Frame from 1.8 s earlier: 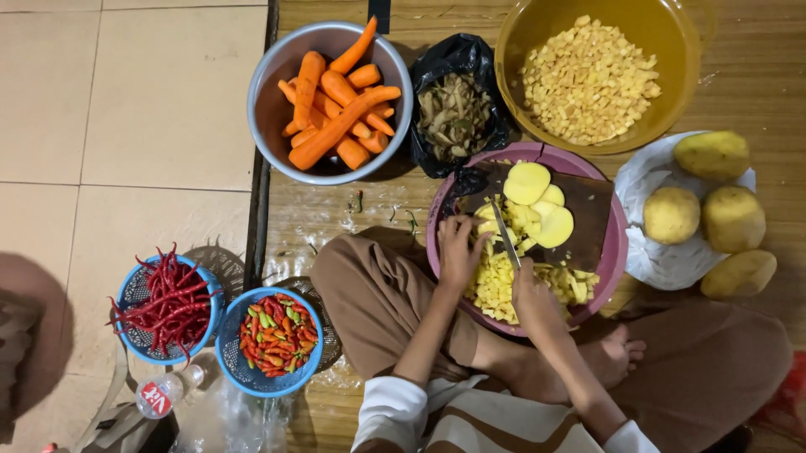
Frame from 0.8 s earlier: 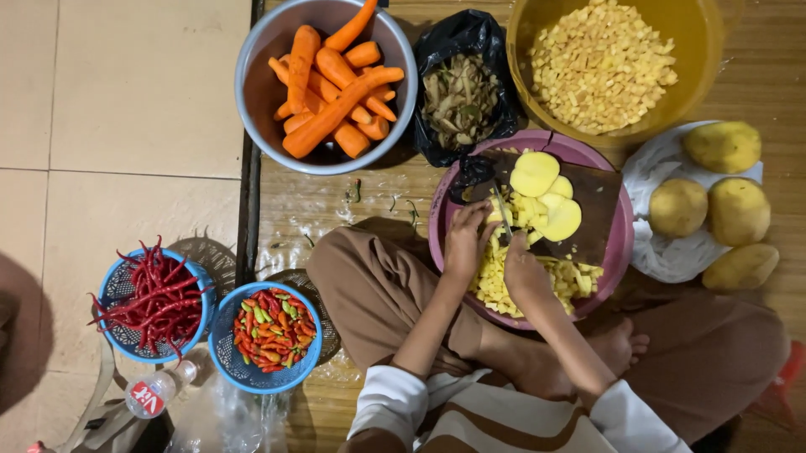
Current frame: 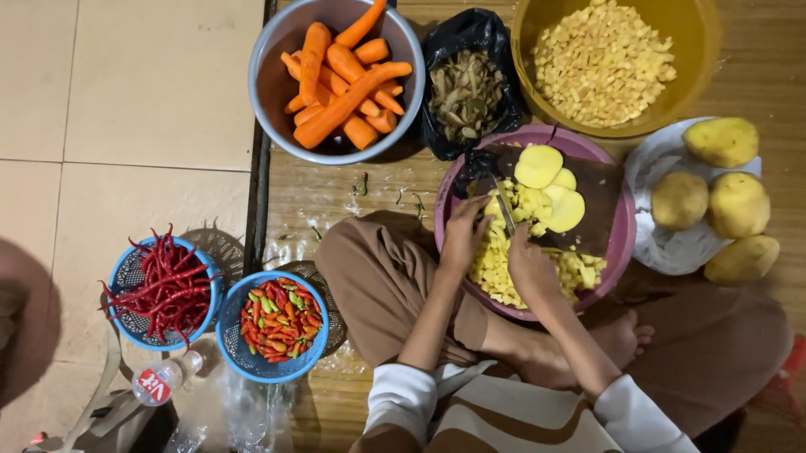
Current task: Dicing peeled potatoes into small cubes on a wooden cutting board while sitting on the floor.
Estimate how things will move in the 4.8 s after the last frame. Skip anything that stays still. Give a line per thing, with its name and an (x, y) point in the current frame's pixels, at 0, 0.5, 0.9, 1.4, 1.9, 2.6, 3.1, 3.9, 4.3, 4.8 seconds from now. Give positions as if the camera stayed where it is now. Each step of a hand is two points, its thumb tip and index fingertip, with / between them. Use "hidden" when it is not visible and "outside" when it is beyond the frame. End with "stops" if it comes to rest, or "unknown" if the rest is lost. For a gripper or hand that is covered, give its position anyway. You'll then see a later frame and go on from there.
kitchen knife: (508, 216) (502, 215) (507, 217) (503, 218) (501, 218) (543, 228) (550, 240) (530, 250) stops
bunch of chopped potato pieces: (515, 205) (512, 200) (514, 207) (516, 203) (515, 207) (520, 212) (522, 208) (531, 203) stops
left hand: (494, 218)/(490, 199) (493, 215)/(488, 205) (491, 217)/(483, 205) (488, 214)/(485, 201) (481, 222)/(483, 207) (514, 233)/(504, 218) (506, 235)/(506, 223) (504, 235)/(499, 230) stops
right hand: (517, 218)/(521, 237) (509, 246)/(519, 220) (521, 238)/(523, 224) (510, 252)/(518, 221) (515, 240)/(515, 223) (548, 256)/(554, 254) (556, 272)/(560, 262) (550, 299)/(532, 270) (543, 305)/(531, 262) (535, 304)/(532, 262)

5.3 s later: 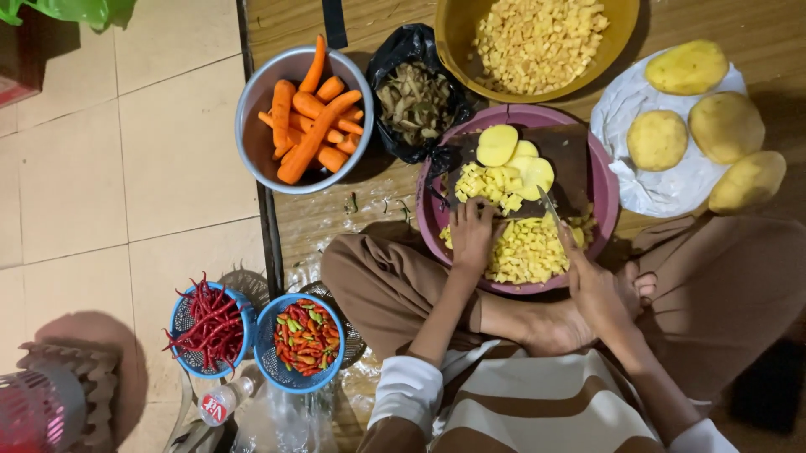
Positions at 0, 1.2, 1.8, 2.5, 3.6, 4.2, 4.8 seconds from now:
kitchen knife: (553, 214) (556, 225) (553, 220) (548, 227) (557, 234) (566, 238) (565, 236)
bunch of chopped potato pieces: (489, 186) (489, 186) (489, 186) (489, 186) (497, 189) (507, 209) (514, 234)
left hand: (505, 222)/(493, 213) (525, 221)/(519, 216) (524, 212)/(520, 206) (513, 213)/(516, 208) (505, 200)/(486, 187) (532, 198)/(529, 189) (520, 240)/(527, 215)
right hand: (575, 269)/(565, 224) (575, 275)/(563, 227) (569, 272)/(562, 239) (575, 275)/(553, 234) (562, 273)/(558, 253) (571, 274)/(571, 242) (570, 271)/(569, 241)

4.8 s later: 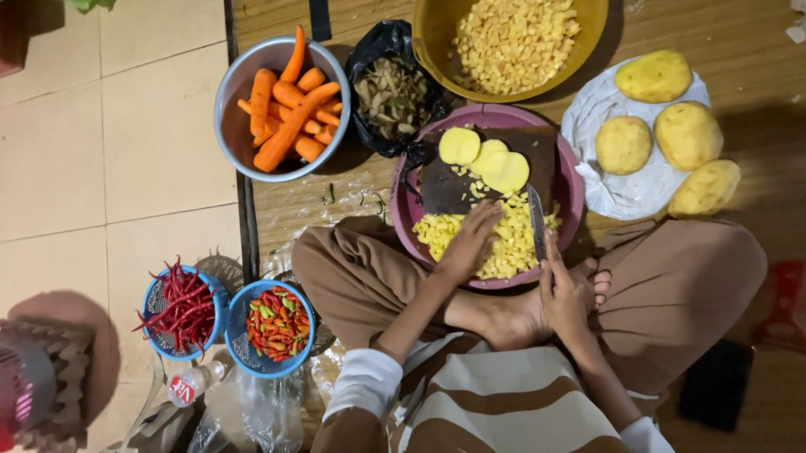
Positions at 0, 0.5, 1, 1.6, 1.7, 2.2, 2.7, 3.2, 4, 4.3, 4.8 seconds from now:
kitchen knife: (538, 230) (543, 228) (541, 228) (542, 226) (542, 228) (542, 233) (539, 225) (467, 239) (443, 216) (439, 209) (490, 216)
stack of round potato slices: (485, 159) (476, 157) (485, 160) (502, 164) (498, 162) (483, 163) (428, 186) (428, 197) (419, 197) (423, 192) (437, 197)
left hand: (497, 235)/(504, 211) (498, 164)/(507, 152) (456, 158)/(448, 130) (527, 186)/(500, 130) (530, 184)/(504, 148) (508, 179)/(495, 153) (417, 175)/(422, 160) (427, 187)/(417, 182) (404, 193)/(388, 179) (433, 210)/(398, 177) (444, 209)/(437, 175)
right hand: (542, 265)/(541, 235) (547, 267)/(549, 236) (545, 266)/(548, 237) (540, 264)/(544, 241) (548, 268)/(551, 239) (546, 268)/(551, 236) (549, 263)/(551, 234) (491, 276)/(478, 249) (458, 245)/(445, 215) (459, 243)/(441, 210) (496, 252)/(489, 227)

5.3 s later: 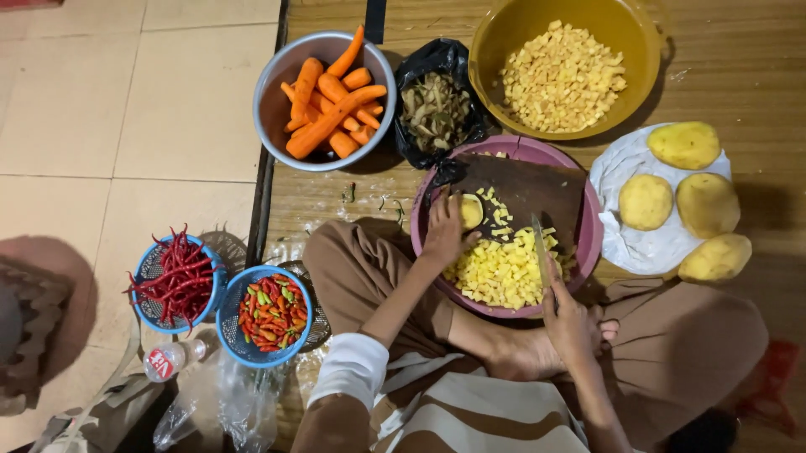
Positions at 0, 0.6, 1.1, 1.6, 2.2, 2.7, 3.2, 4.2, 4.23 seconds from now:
kitchen knife: (542, 257) (503, 227) (493, 223) (505, 228) (503, 238) (500, 235) (501, 229) (493, 230) (492, 229)
left hand: (482, 234)/(458, 192) (479, 235)/(442, 203) (482, 234)/(434, 203) (466, 227)/(465, 198) (474, 240)/(473, 199) (483, 237)/(468, 199) (482, 240)/(469, 198) (478, 220)/(469, 210) (479, 220)/(468, 211)
right hand: (549, 293)/(549, 259) (522, 261)/(507, 227) (505, 258)/(489, 222) (525, 271)/(515, 241) (510, 280)/(504, 242) (506, 270)/(502, 235) (512, 266)/(506, 230) (497, 257)/(502, 245) (497, 253)/(503, 245)

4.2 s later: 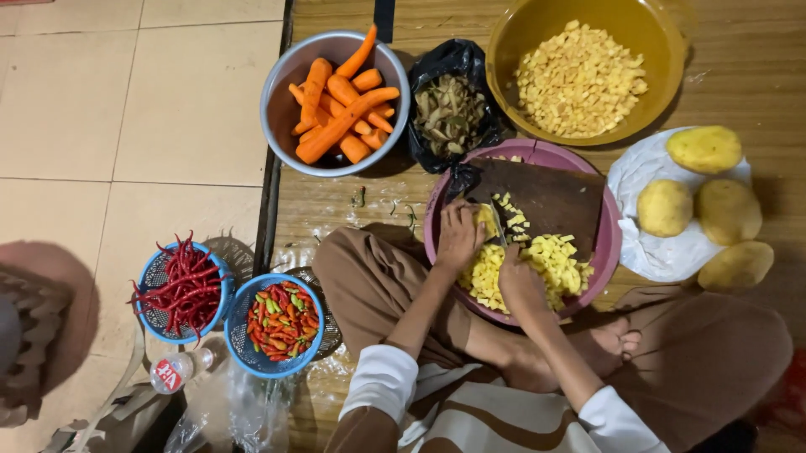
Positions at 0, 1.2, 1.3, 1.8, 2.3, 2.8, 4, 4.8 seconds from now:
kitchen knife: (501, 234) (484, 221) (485, 219) (483, 219) (481, 214) (475, 218) (474, 223) (480, 230)
right hand: (506, 260)/(511, 251) (483, 245)/(494, 235) (488, 222)/(497, 231) (487, 237)/(501, 239) (481, 220)/(486, 248) (477, 224)/(485, 255) (471, 249)/(488, 238) (486, 252)/(501, 236)

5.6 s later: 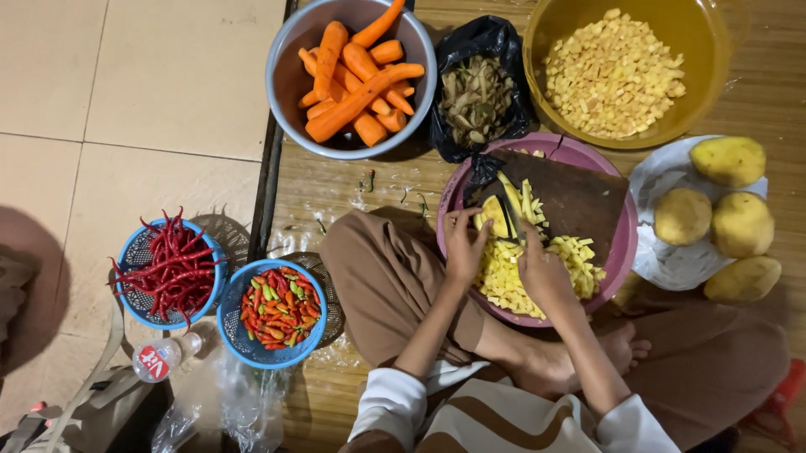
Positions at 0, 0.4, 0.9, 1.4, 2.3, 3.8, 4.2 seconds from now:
kitchen knife: (514, 224) (505, 221) (504, 220) (496, 207) (491, 214) (491, 219) (560, 220)
left hand: (489, 220)/(479, 210) (488, 220)/(480, 208) (493, 218)/(482, 212) (491, 217)/(482, 210) (492, 220)/(484, 213) (490, 222)/(481, 209) (510, 205)/(484, 205)
right hand: (526, 254)/(524, 225) (511, 253)/(516, 235) (509, 251)/(516, 229) (502, 204)/(509, 241) (502, 218)/(503, 238) (500, 236)/(505, 235) (552, 255)/(556, 254)

